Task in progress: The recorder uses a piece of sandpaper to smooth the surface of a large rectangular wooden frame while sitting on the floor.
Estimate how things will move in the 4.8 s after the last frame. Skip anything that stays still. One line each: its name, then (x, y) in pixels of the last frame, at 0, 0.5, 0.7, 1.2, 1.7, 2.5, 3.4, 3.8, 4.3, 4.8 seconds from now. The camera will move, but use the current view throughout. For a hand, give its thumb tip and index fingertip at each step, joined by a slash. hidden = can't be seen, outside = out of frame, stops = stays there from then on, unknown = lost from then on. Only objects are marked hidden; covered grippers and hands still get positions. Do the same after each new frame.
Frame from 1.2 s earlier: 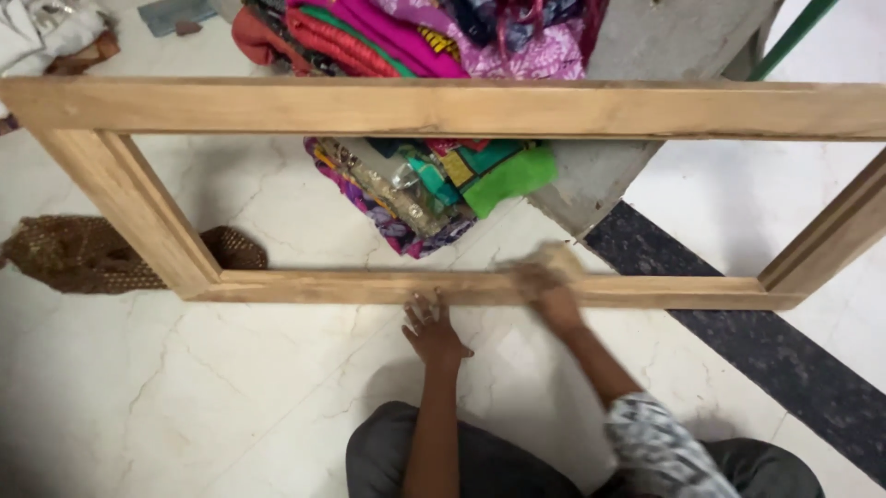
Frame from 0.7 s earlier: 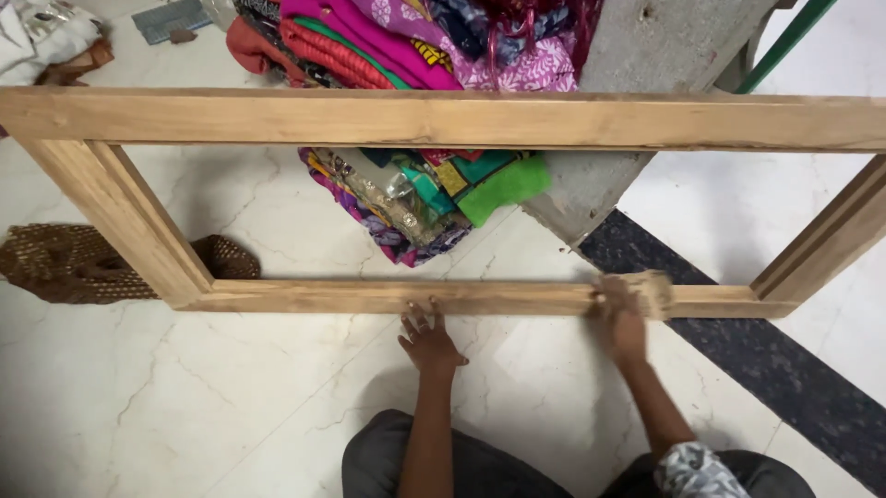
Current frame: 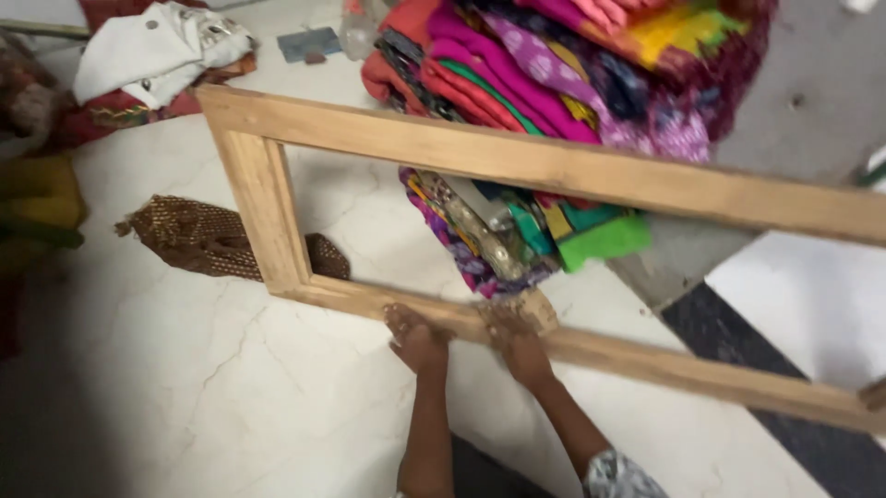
piece of tan sandpaper: (526, 311) (425, 279) (434, 283) (531, 302) (439, 287) (493, 308) (484, 305) (456, 300) (470, 297) (400, 283)
left hand: (448, 327)/(397, 299) (412, 309)/(392, 301) (445, 316)/(387, 300) (461, 324)/(391, 293) (433, 319)/(391, 294) (460, 319)/(391, 289) (456, 321)/(391, 292) (444, 319)/(389, 291) (418, 329)/(385, 297) (409, 320)/(366, 312)
right hand: (492, 334)/(489, 317) (391, 301)/(388, 288) (426, 311)/(409, 296) (507, 340)/(498, 313) (435, 311)/(419, 291) (493, 311)/(485, 293) (471, 319)/(473, 294) (451, 314)/(449, 297) (466, 309)/(464, 289) (398, 297)/(394, 252)

